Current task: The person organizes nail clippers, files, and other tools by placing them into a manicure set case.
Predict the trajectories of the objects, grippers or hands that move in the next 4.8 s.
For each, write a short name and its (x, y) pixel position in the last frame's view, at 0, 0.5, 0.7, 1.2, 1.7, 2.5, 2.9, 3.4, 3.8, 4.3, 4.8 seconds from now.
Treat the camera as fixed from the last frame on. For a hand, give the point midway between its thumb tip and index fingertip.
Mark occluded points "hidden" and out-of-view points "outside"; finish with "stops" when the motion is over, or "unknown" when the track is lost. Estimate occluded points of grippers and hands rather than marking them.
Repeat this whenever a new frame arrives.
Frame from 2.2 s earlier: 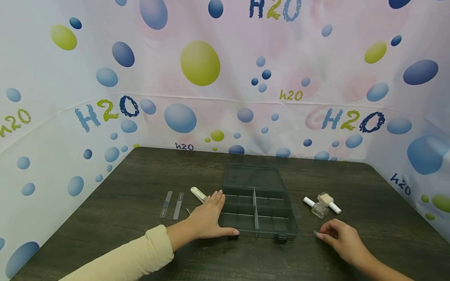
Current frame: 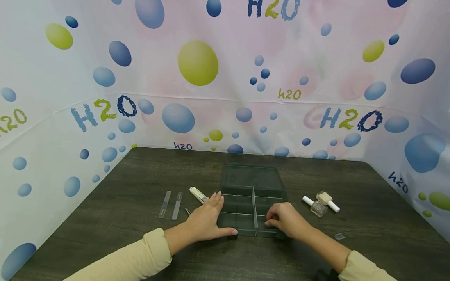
clear artificial nail tip: (340, 237) (340, 237) (340, 237) (340, 237) (340, 237) (338, 236) (333, 236) (325, 225) (313, 215) (289, 210) (274, 216)
right hand: (266, 224) (279, 209) (290, 208) (323, 217) (338, 232) (340, 239) (334, 238) (325, 229) (314, 217) (290, 213) (276, 219)

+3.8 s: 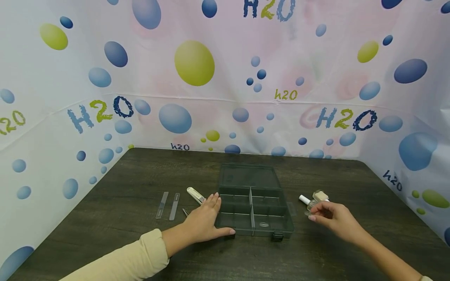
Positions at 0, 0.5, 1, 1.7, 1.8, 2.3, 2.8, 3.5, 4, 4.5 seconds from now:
clear artificial nail tip: (309, 214) (285, 209) (271, 215) (273, 224) stops
right hand: (310, 216) (287, 212) (272, 218) (272, 223) (272, 220) (293, 198) (314, 198) (316, 209) stops

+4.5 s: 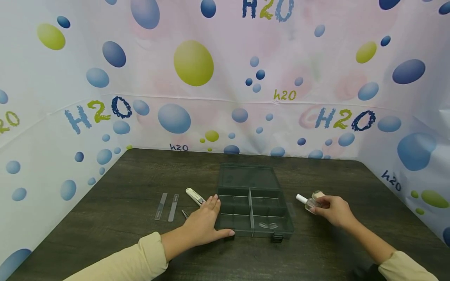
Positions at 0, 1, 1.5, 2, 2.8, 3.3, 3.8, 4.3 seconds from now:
clear nail polish bottle with white cap: (308, 204) (288, 190) (274, 192) (270, 199) stops
right hand: (314, 207) (294, 191) (279, 193) (274, 199) (273, 203) (274, 200) (291, 192) (318, 191)

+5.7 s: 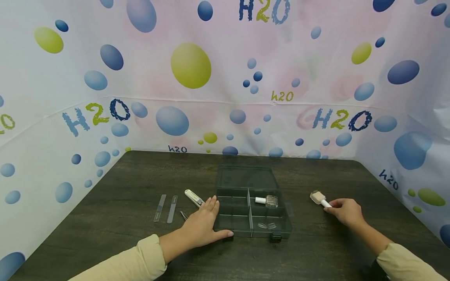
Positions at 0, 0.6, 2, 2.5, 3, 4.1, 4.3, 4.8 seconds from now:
beige nail polish bottle with white cap: (321, 200) (318, 199) (309, 195) (295, 192) (276, 193) (264, 203) stops
right hand: (329, 209) (329, 205) (319, 196) (305, 193) (285, 192) (269, 204) stops

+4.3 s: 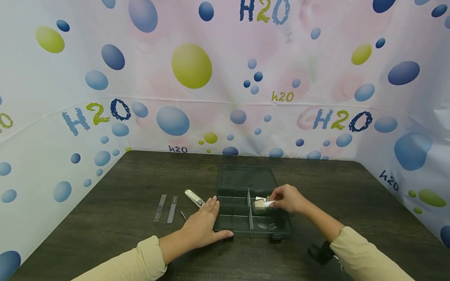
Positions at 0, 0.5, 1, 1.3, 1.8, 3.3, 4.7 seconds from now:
right hand: (270, 205) (270, 206) (269, 206) (270, 195) (276, 205) unknown

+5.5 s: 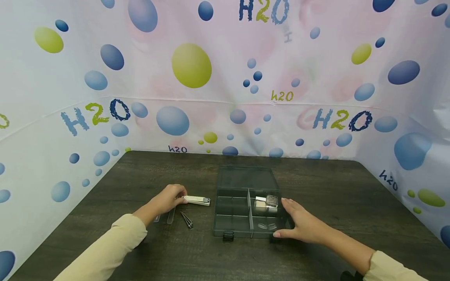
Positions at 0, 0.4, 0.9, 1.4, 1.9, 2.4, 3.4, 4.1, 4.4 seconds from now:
large cream nail clipper: (196, 200) (198, 201) (199, 200) (201, 196) (218, 204) (229, 213) (233, 217) stops
left hand: (186, 200) (189, 201) (189, 201) (191, 199) (207, 207) (219, 215) (221, 222) (223, 220) (221, 212)

